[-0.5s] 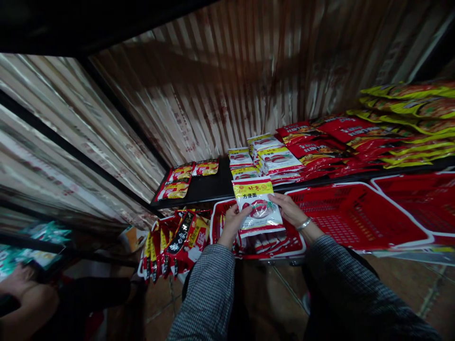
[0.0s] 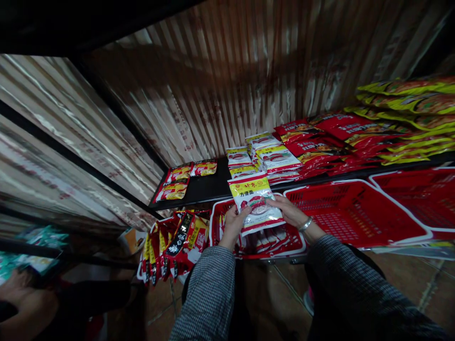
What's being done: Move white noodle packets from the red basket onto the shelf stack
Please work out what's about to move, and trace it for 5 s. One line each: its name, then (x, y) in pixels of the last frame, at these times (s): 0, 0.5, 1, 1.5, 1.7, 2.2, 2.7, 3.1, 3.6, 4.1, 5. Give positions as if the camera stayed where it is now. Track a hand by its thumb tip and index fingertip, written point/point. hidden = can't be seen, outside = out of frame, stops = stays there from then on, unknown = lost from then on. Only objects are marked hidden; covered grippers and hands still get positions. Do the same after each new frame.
white and yellow noodle packet: (256, 203) (258, 197) (263, 201) (265, 208) (261, 210) (258, 207) (256, 217) (255, 220) (259, 221) (259, 220) (273, 235)
left hand: (252, 207)/(248, 203) (255, 211)/(251, 205) (258, 217)/(252, 207) (253, 208)/(251, 205) (251, 207)/(248, 204) (245, 205)/(243, 202) (237, 197)/(236, 200) (236, 197)/(237, 201) (238, 197)/(239, 201) (237, 197)/(242, 200) (274, 235)/(269, 227)
right hand: (265, 201)/(260, 200) (266, 199)/(262, 195) (272, 191)/(269, 190) (271, 192)/(268, 191) (268, 195)/(265, 193) (268, 196)/(263, 197) (264, 203)/(258, 205) (264, 202)/(259, 202) (266, 197)/(261, 200) (263, 206)/(259, 204) (262, 203)/(260, 206)

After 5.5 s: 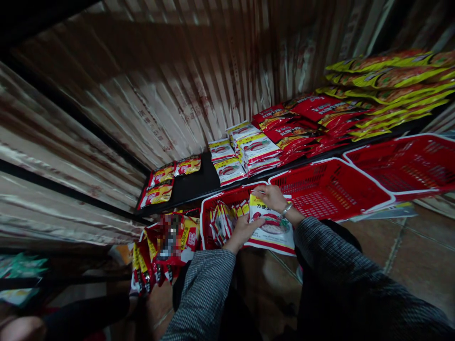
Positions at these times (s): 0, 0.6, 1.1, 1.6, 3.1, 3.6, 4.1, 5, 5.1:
white and yellow noodle packet: (270, 224) (234, 204) (233, 197) (234, 193) hidden (229, 167) stops
left hand: (266, 221)/(263, 219) (228, 204)/(227, 202) (231, 203)/(227, 200) (226, 199)/(224, 197) unknown
right hand: (251, 192)/(251, 196) (249, 192)/(251, 177) (248, 194)/(244, 194) (248, 189)/(247, 190) (242, 177)/(243, 176) (242, 178)/(243, 177) (240, 181)/(240, 180) unknown

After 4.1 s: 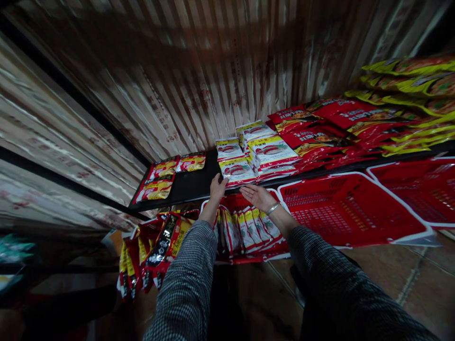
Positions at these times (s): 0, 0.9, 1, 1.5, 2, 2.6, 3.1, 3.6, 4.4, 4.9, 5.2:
white and yellow noodle packet: hidden (228, 232) (229, 228) (252, 223) (255, 224) (255, 224) (256, 226) (263, 237) (249, 219) (246, 218) (246, 215)
left hand: (228, 179)/(222, 174) (225, 219)/(225, 220) (223, 215)/(222, 217) (233, 206)/(234, 205) (244, 203)/(243, 201) (250, 213)/(246, 206) (253, 218)/(248, 210) (265, 230)/(260, 221) (246, 214)/(243, 208) (242, 213)/(238, 206) (242, 211)/(238, 205)

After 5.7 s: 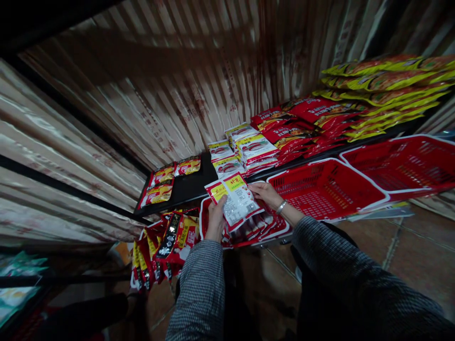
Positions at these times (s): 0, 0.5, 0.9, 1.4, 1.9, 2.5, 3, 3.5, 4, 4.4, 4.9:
white and yellow noodle packet: (233, 200) (222, 197) (224, 196) (243, 208) (243, 212) (240, 212) (238, 205) (243, 201) stops
left hand: (226, 195)/(225, 194) (212, 194)/(212, 192) (215, 193)/(217, 192) (218, 196)/(221, 198) (227, 195)/(227, 197) (214, 194)/(217, 203) (211, 193)/(216, 199) (223, 196)/(227, 198) stops
right hand: (247, 188)/(246, 190) (245, 198)/(247, 203) (247, 198)/(243, 198) (261, 197)/(257, 195) (260, 202)/(256, 200) (258, 192)/(256, 196) (253, 195)/(251, 199) (259, 187)/(263, 196) (257, 187)/(261, 196) stops

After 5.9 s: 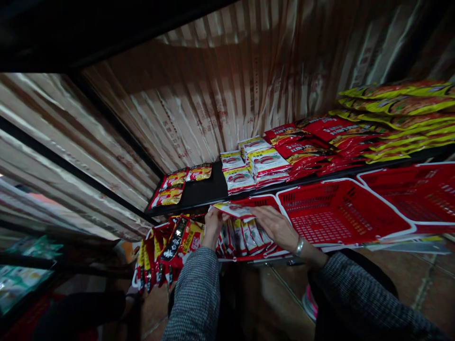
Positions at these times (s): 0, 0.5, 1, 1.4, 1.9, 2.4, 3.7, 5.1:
white and yellow noodle packet: (235, 210) (239, 220) (252, 210) (253, 210) (253, 211) (254, 215) (253, 214) (274, 245)
left hand: (222, 205)/(223, 206) (221, 199)/(223, 197) (238, 203)/(242, 204) (252, 214)/(244, 208) (254, 217)/(246, 210) (252, 218)/(245, 212) (250, 222)/(243, 212) (271, 249)/(267, 241)
right hand: (260, 221)/(248, 213) (256, 216)/(252, 203) (262, 207)/(257, 206) (266, 202)/(263, 207) (264, 198)/(262, 202) (262, 195)/(258, 198) (261, 201)/(258, 202) (256, 210)/(257, 212)

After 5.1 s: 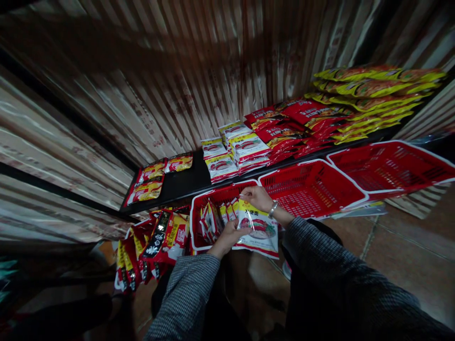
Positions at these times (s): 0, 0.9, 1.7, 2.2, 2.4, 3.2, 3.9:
white and yellow noodle packet: (257, 227) (225, 198) (223, 196) (222, 192) (223, 192) (223, 190) (231, 187)
left hand: (254, 231)/(250, 225) (222, 206)/(219, 202) (218, 206)/(212, 199) (222, 208)/(214, 197) (222, 208)/(214, 198) (220, 206)/(214, 197) (229, 207)/(221, 196)

